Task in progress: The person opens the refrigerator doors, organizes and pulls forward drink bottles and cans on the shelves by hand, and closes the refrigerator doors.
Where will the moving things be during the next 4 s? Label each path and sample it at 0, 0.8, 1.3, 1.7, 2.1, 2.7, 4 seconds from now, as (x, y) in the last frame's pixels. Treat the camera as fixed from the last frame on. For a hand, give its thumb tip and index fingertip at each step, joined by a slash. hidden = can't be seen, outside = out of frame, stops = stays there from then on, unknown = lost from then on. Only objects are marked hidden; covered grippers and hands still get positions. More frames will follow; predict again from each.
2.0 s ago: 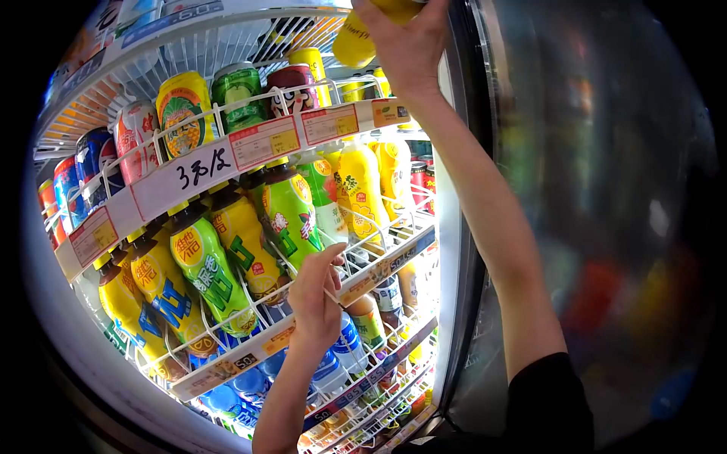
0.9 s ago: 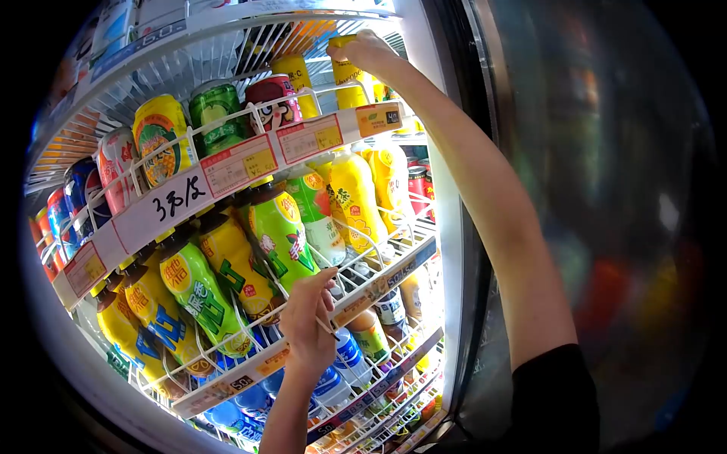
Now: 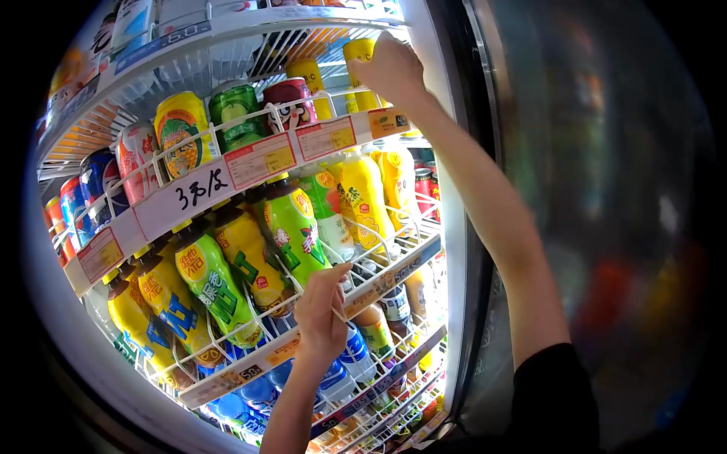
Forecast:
yellow Schweppes can: (309, 87) (331, 86) (348, 97) (345, 84) stops
long thin hooked stick: (338, 314) (343, 315) (337, 316) (333, 324) (341, 362) hidden (438, 313)
left hand: (337, 290)/(347, 267) (336, 287)/(350, 270) (330, 280)/(345, 265) (326, 282)/(325, 260) (344, 312)/(378, 307) (298, 294)/(320, 332) (365, 274)/(393, 283)
right hand: (350, 67)/(371, 57) (308, 69)/(313, 65) (349, 54)/(359, 57) (436, 329)/(433, 321) (422, 427)/(423, 398) (494, 441)/(483, 442) (479, 344)/(471, 327)

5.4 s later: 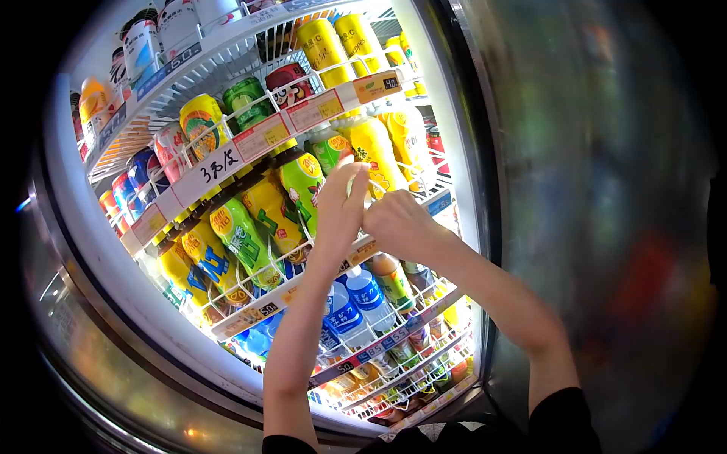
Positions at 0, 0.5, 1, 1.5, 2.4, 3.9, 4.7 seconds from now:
long thin hooked stick: (373, 184) (371, 221) (391, 234) (389, 273) outside hidden hidden
green and white peach tea bottle: (333, 153) (338, 160) (345, 165) (351, 179) stops
glass fridge door with round blue sticker: (608, 221) (608, 221) (608, 221) (608, 221) outside (305, 312) (369, 267)
left hand: (357, 171)/(359, 165) (375, 183)/(364, 176) (386, 217)/(376, 193) (408, 300)/(373, 252) outside outside (515, 386)/(522, 395)
right hand: (379, 229)/(379, 229) (388, 245)/(384, 244) (395, 252)/(388, 237) (482, 382)/(480, 363) outside outside (553, 384)/(552, 376)

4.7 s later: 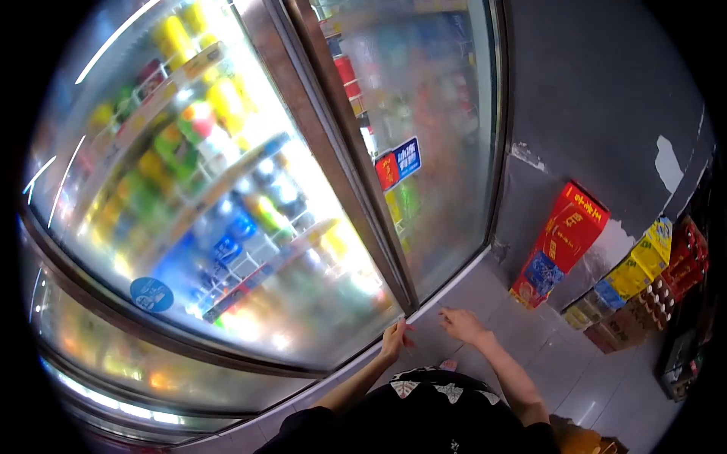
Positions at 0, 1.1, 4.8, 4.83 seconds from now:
glass fridge door with red and blue sticker: (420, 136) (447, 118) (495, 73) (495, 73)
left hand: (402, 317)/(414, 328) (398, 367)/(414, 365) (365, 233)/(364, 234) (365, 233)/(364, 234)
right hand: (441, 322)/(442, 312) (423, 233)/(427, 223) unknown

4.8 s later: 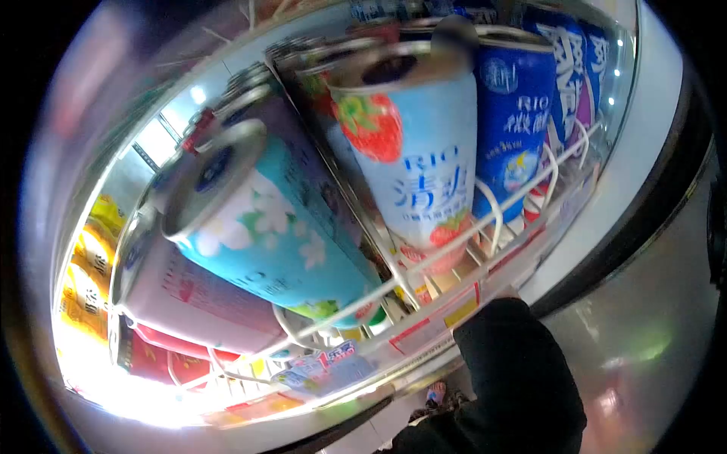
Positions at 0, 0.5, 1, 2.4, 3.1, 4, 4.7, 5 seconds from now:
long thin hooked stick: hidden outside hidden hidden hidden outside (401, 453) (399, 434)

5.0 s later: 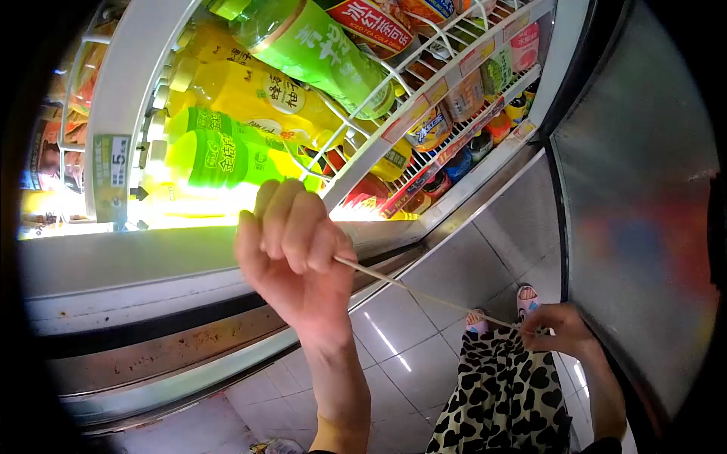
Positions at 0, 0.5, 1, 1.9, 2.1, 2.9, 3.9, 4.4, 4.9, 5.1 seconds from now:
long thin hooked stick: (415, 292) (411, 243) (317, 179) (322, 227) (325, 217) (192, 114) (219, 115) (230, 116) (214, 113) (218, 112)
left hand: (235, 215)/(262, 243) (344, 191)/(408, 207) (263, 168)/(339, 165) (283, 89)/(291, 90) (303, 107)/(295, 86) (378, 152)/(348, 122) (380, 148)/(353, 117) (381, 146)/(313, 113) (383, 145)/(309, 106) (377, 141)/(302, 107)
right hand: (524, 341)/(522, 331) (564, 345)/(559, 344) (552, 350)/(543, 351) (486, 374)/(471, 363) (455, 362)/(440, 327) (213, 135)/(230, 127) (217, 109)/(227, 106) (239, 131)/(253, 121) (233, 144)/(244, 139) (242, 139)/(245, 130)

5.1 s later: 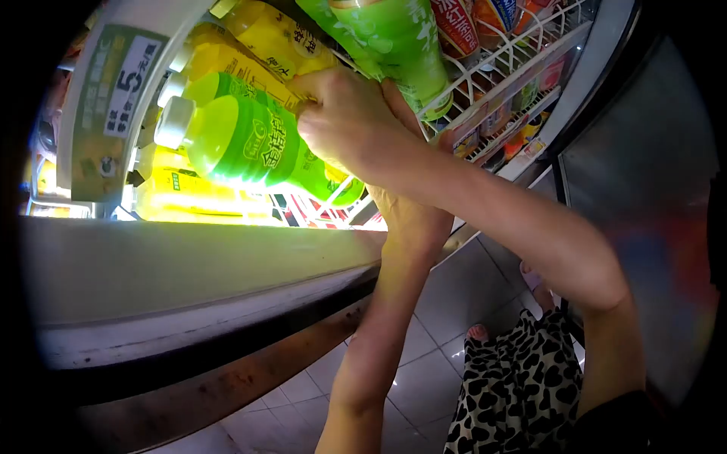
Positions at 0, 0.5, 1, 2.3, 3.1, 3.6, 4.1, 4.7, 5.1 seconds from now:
long thin hooked stick: (276, 77) (287, 72) hidden hidden hidden hidden (360, 132) (375, 148) (400, 231)
yellow honey pomelo drink bottle: (278, 41) (278, 41) hidden (345, 84) (328, 72) (324, 73) (344, 84) (354, 82) (354, 82)
left hand: (451, 136)/(388, 88) (398, 186)/(348, 135) (328, 19)/(317, 30) (315, 29)/(306, 38) (296, 22)/(259, 30) (310, 19)/(268, 42) (330, 43)/(315, 50) (438, 147)/(342, 109) (469, 251)/(474, 240)
right hand: (302, 110)/(300, 104) (310, 104)/(310, 103) (315, 126)/(325, 113) (332, 113)/(335, 112) (333, 133)/(325, 127) (344, 155)/(346, 158) (385, 200)/(371, 152) (389, 221)/(400, 188) (520, 330)/(519, 325)

